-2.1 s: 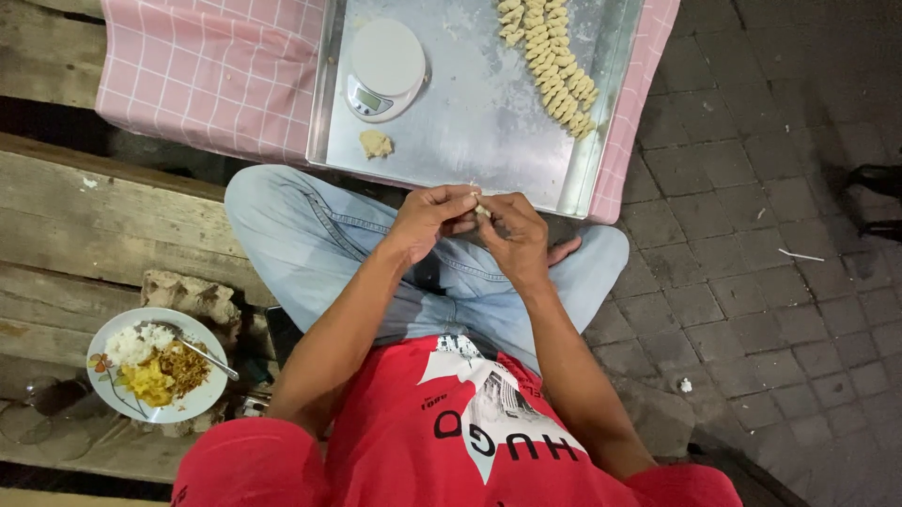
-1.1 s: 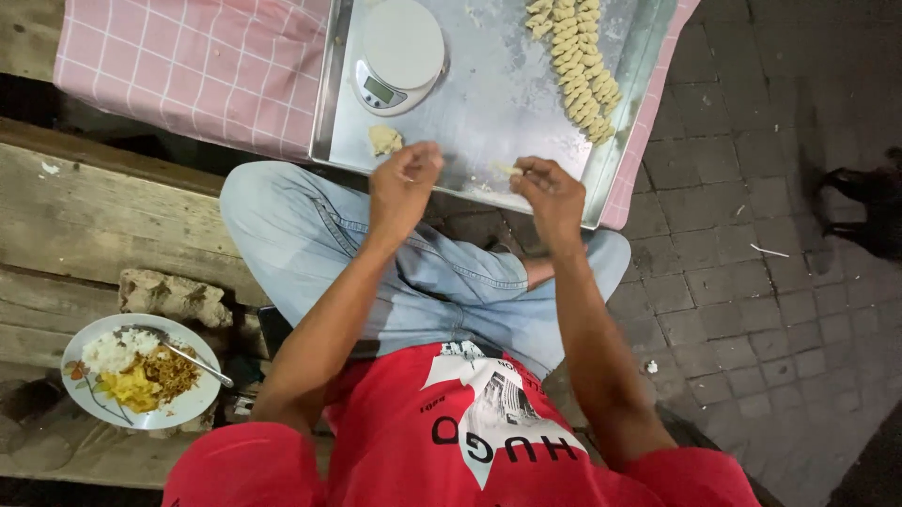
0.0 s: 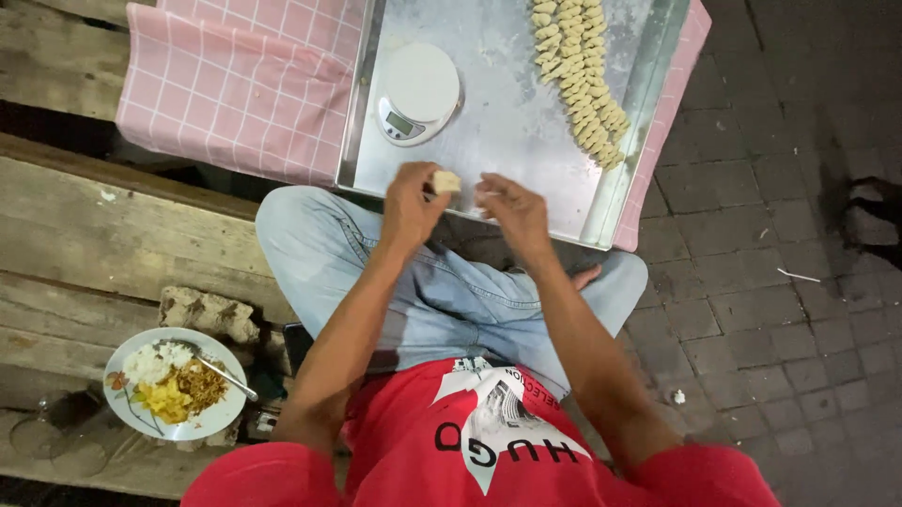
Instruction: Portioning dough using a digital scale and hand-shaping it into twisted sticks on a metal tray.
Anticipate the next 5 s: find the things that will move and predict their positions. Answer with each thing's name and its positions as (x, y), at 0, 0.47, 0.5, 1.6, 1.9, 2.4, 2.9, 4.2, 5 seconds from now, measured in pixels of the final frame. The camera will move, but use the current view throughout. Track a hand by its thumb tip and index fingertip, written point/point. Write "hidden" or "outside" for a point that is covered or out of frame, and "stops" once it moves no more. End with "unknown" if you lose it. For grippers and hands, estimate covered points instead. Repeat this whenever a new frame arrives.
lump of pale dough: (445, 182) (459, 192) (460, 191) (408, 182) stops
small piece of dough: hidden hidden hidden hidden hidden (493, 242) (487, 265) (491, 283) (500, 263)
left hand: (451, 193)/(437, 170) (467, 198)/(462, 177) (459, 192)/(455, 173) (415, 85)/(419, 78) (421, 82)/(416, 72) (484, 243)/(484, 240) (479, 252)/(481, 254) (499, 289)/(498, 278) (493, 255)/(491, 255)
right hand: (481, 197)/(487, 176) (478, 194)/(479, 181) (481, 192)/(482, 179) (505, 220)/(504, 213) (519, 242)/(515, 236) (494, 254)/(502, 240) (495, 274)/(498, 257) (500, 281)/(495, 275) (500, 274)/(509, 251)

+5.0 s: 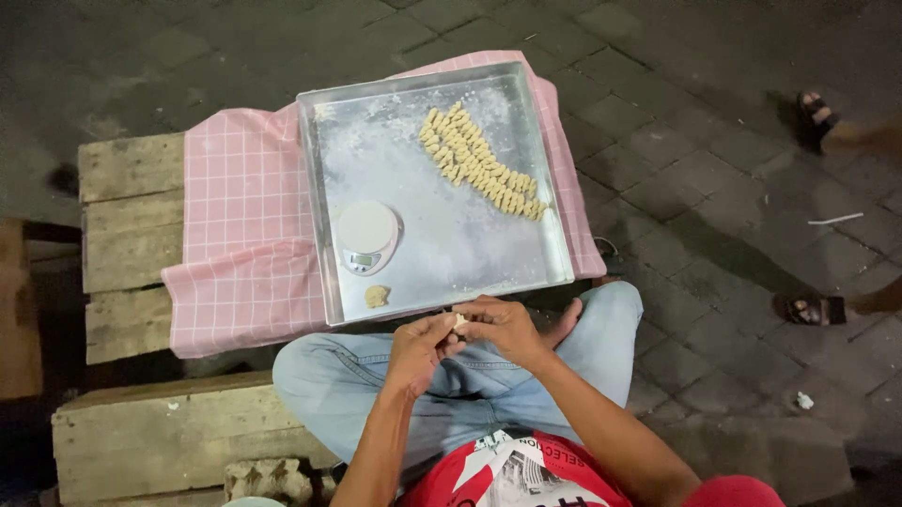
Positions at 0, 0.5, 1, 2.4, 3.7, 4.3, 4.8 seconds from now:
left hand: (450, 318)/(454, 319) (452, 317)/(453, 308) (446, 319)/(451, 327) (443, 314)/(440, 309) (453, 314)/(458, 319) (376, 270)/(401, 250) (309, 228)/(278, 232)
right hand: (461, 330)/(460, 308) (456, 326)/(453, 312) (456, 329)/(453, 317) (457, 322)/(455, 308) (454, 332)/(450, 301) (434, 298)/(416, 265) (433, 250)/(412, 223)

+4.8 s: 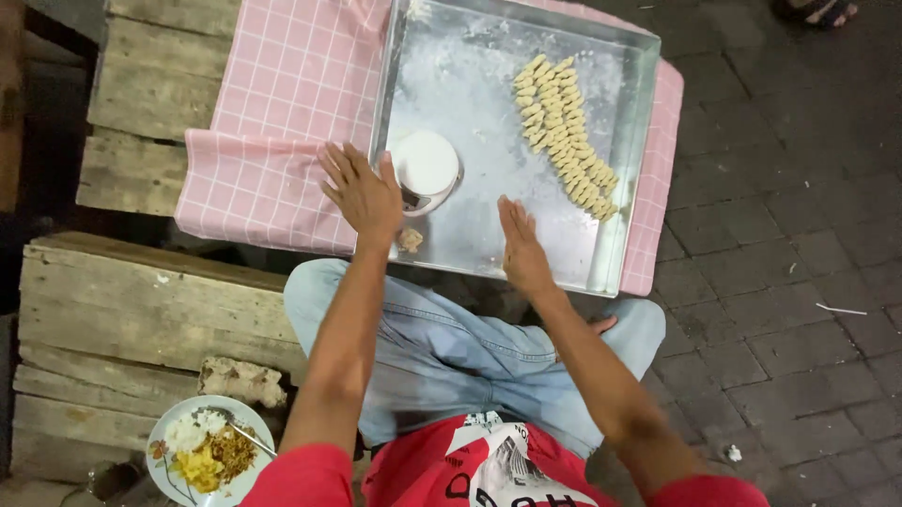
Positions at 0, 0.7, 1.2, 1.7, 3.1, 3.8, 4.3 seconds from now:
left hand: (388, 156)/(350, 145) (388, 157)/(361, 134) (401, 159)/(363, 134) (515, 150)/(493, 111) (534, 169)/(497, 135) (506, 67)/(478, 38) (551, 154)/(507, 115)
right hand: (507, 232)/(500, 197) (451, 125)/(458, 88) (518, 100)/(512, 76) (617, 211)/(648, 211) (627, 212)/(643, 211) (633, 213)/(649, 205) (636, 209)/(651, 206)

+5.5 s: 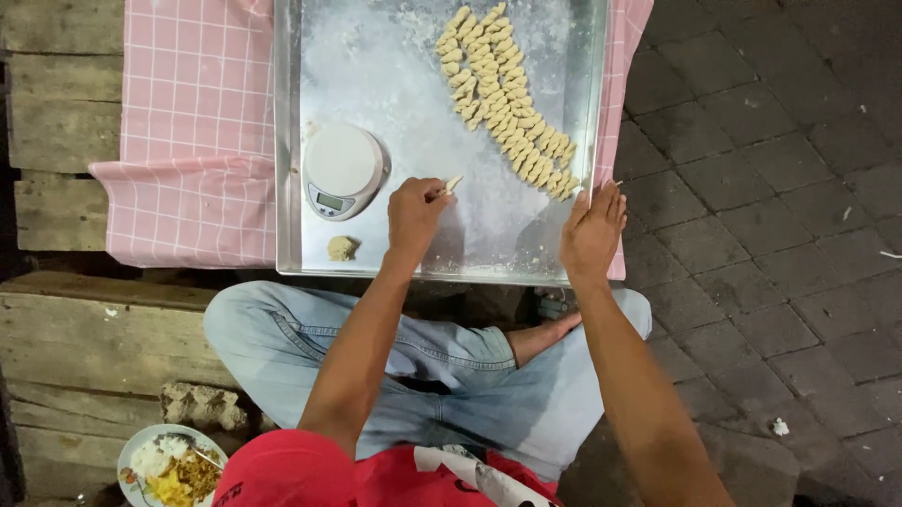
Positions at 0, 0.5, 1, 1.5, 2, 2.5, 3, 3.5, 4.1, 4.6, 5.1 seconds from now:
small piece of dough: (450, 184) (448, 187) (450, 183) (451, 181) hidden hidden hidden (415, 146) (417, 197) (457, 317) (439, 323)
left hand: (450, 197)/(441, 187) (442, 204)/(434, 181) (442, 193)/(438, 181) (452, 188)/(444, 184) (475, 192)/(439, 153) (454, 108)/(406, 65) (464, 153)/(427, 110) (422, 62)/(387, 33) (410, 213)/(408, 206) (437, 344)/(442, 337) (428, 345)/(427, 324)
right hand: (581, 192)/(606, 183) (579, 194)/(606, 185) (579, 194)/(604, 185) (577, 193)/(604, 184) (572, 193)/(603, 183) (570, 192)/(599, 179) (565, 191)/(593, 179) (569, 190)/(596, 176) (505, 271)/(523, 264) (455, 325)/(461, 308) (445, 330)/(456, 311)

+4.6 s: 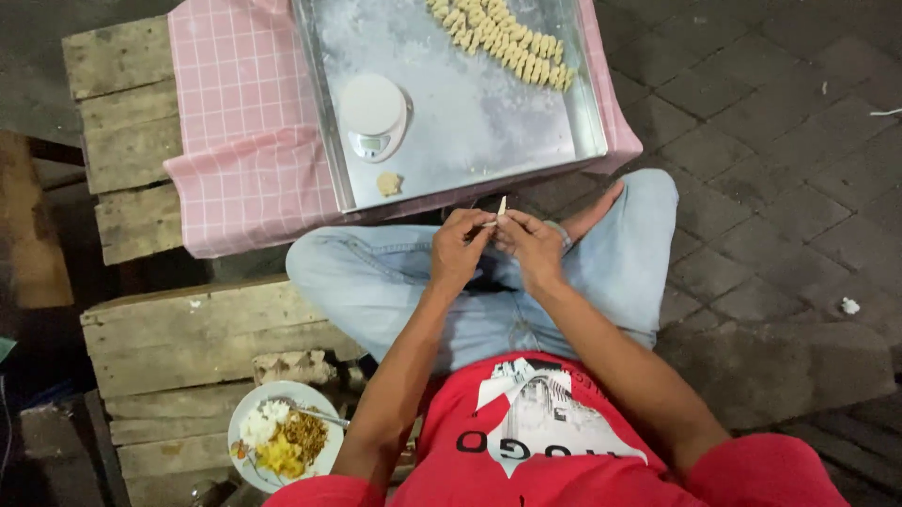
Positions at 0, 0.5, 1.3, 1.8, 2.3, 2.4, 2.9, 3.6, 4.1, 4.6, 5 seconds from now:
small piece of dough: (502, 210) (488, 224) (478, 226) stops
left hand: (488, 225)/(491, 216) (483, 238)/(477, 221) (474, 229)/(472, 221) (473, 232)/(475, 224) (473, 228)/(471, 217) (472, 225)/(469, 217) (465, 225)/(465, 219) (461, 221)/(459, 218) (463, 220)/(462, 214) stops
right hand: (503, 220)/(506, 214) (495, 227)/(501, 217) (488, 234)/(486, 230) (487, 231)/(488, 225) (483, 233)/(484, 226) (481, 236)/(483, 224) (481, 238)/(483, 222) (482, 239)/(482, 223) (485, 239)/(484, 223) (489, 233)/(489, 220) (489, 229)/(491, 216)

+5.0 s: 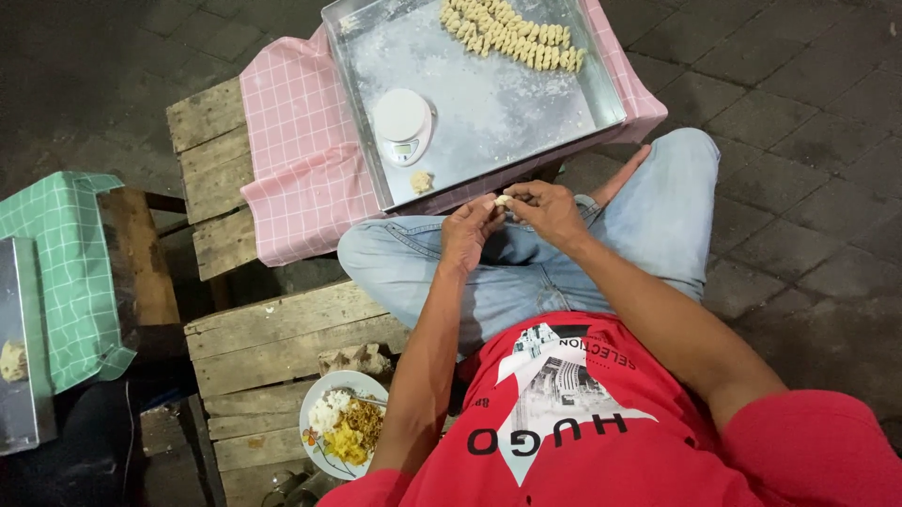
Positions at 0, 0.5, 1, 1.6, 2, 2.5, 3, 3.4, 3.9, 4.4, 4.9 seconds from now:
lump of pale dough: (421, 182) (421, 182) (421, 182) (421, 182) (421, 182) (421, 182) (421, 182) (418, 183) (478, 214) (504, 222) (512, 195)
small piece of dough: (502, 200) (502, 201) (501, 202) (494, 64) hidden hidden hidden hidden hidden hidden hidden
left hand: (490, 205)/(490, 196) (492, 206)/(490, 199) (450, 201)/(452, 193) (425, 220)/(431, 207) (317, 297)/(321, 289) (342, 314)/(337, 300) (337, 210)/(324, 197) (416, 180)/(405, 184) (475, 219)/(468, 199) (493, 228)/(498, 209) (444, 175)/(449, 162)
right hand: (509, 203)/(511, 192) (510, 203)/(512, 194) (510, 200)/(514, 192) (498, 53)/(496, 52) (488, 20)/(491, 12) (478, 39)/(474, 27) (544, 119)/(541, 117) (502, 205)/(505, 209) (484, 211)/(490, 201) (498, 224)/(502, 218) (504, 196)/(504, 186)

